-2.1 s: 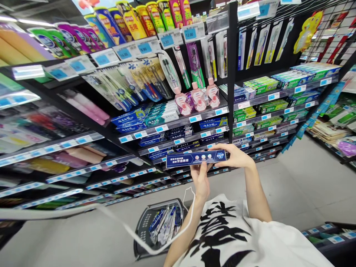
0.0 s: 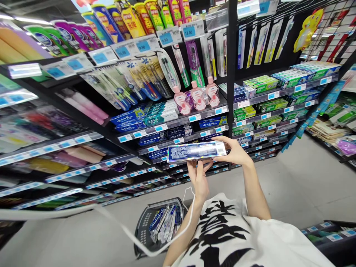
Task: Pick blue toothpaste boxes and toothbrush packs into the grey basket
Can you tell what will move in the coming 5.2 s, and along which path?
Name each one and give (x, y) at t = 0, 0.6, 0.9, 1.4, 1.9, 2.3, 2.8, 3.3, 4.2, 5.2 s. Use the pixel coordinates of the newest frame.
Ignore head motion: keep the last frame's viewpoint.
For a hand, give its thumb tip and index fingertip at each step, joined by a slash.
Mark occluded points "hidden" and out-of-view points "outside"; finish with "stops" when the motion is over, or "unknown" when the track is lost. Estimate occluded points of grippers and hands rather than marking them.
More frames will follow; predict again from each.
left hand: (201, 160)/(195, 151) (201, 160)/(196, 152) (200, 160)/(196, 153) (194, 161)/(197, 154) (190, 162)/(200, 154) stops
right hand: (214, 160)/(211, 140) (220, 142)/(213, 141) stops

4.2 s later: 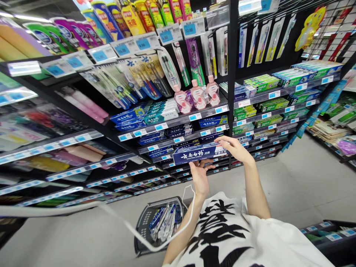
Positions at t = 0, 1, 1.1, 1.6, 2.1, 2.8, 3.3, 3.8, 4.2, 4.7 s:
left hand: (190, 161)/(201, 153) (190, 160)/(201, 153) (190, 160)/(201, 153) (190, 160)/(201, 153) (202, 160)/(189, 152) (200, 159)/(191, 151) (198, 159)/(190, 152) (203, 160)/(190, 152) (198, 159)/(190, 158) (201, 159)/(188, 156)
right hand: (220, 142)/(214, 143) (220, 141)/(215, 143) (220, 141)/(215, 143) (220, 142)/(215, 143) (227, 135)/(214, 142) (225, 133)/(218, 139) (223, 133)/(216, 139) (221, 132)/(215, 139) (217, 152)/(212, 136) (215, 146)/(211, 140)

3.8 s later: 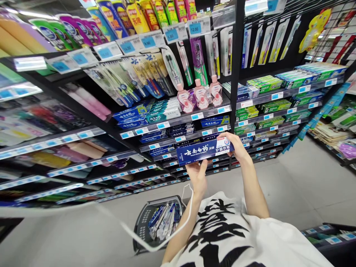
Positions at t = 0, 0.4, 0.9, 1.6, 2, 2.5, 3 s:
dark blue toothpaste box: (204, 150) (203, 151) (201, 151) (169, 161) (155, 166) (155, 174) (157, 179)
left hand: (205, 159)/(192, 151) (201, 158)/(193, 157) (204, 159)/(191, 155) (164, 162)/(159, 161) (143, 168)/(139, 169) (140, 175)/(141, 176) (138, 180)/(142, 178)
right hand: (225, 132)/(217, 139) (220, 152)/(215, 136) (218, 146)/(214, 140) (185, 158)/(184, 159) (170, 162)/(170, 150) (168, 174)/(173, 165) (169, 176)/(176, 169)

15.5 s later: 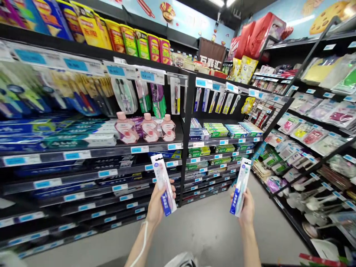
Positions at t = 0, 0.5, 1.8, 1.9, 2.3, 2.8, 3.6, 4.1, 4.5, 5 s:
teal toothbrush pack: (240, 188) (248, 165) (226, 121) (225, 118) (220, 108) (216, 105) (205, 101) (202, 100) stops
pink toothbrush pack: (164, 185) (194, 173) (206, 143) (206, 144) (203, 152) (204, 153) (203, 154) (203, 153) (206, 150) (208, 139)
left hand: (167, 185)/(170, 180) (198, 175)/(189, 165) (208, 141)/(201, 139) (208, 142)/(202, 140) (205, 150)/(200, 149) (205, 152)/(203, 150) (204, 153)/(200, 151) (205, 154)/(200, 151) (209, 153)/(202, 148) (210, 156)/(204, 150)
right hand: (242, 190)/(238, 186) (246, 171)/(241, 168) (224, 130)/(222, 129) (224, 129)/(221, 127) (219, 119)/(217, 116) (215, 113)/(214, 108) (203, 102)/(203, 102) (200, 105)/(202, 103) (208, 132)/(204, 130) (210, 133)/(208, 129)

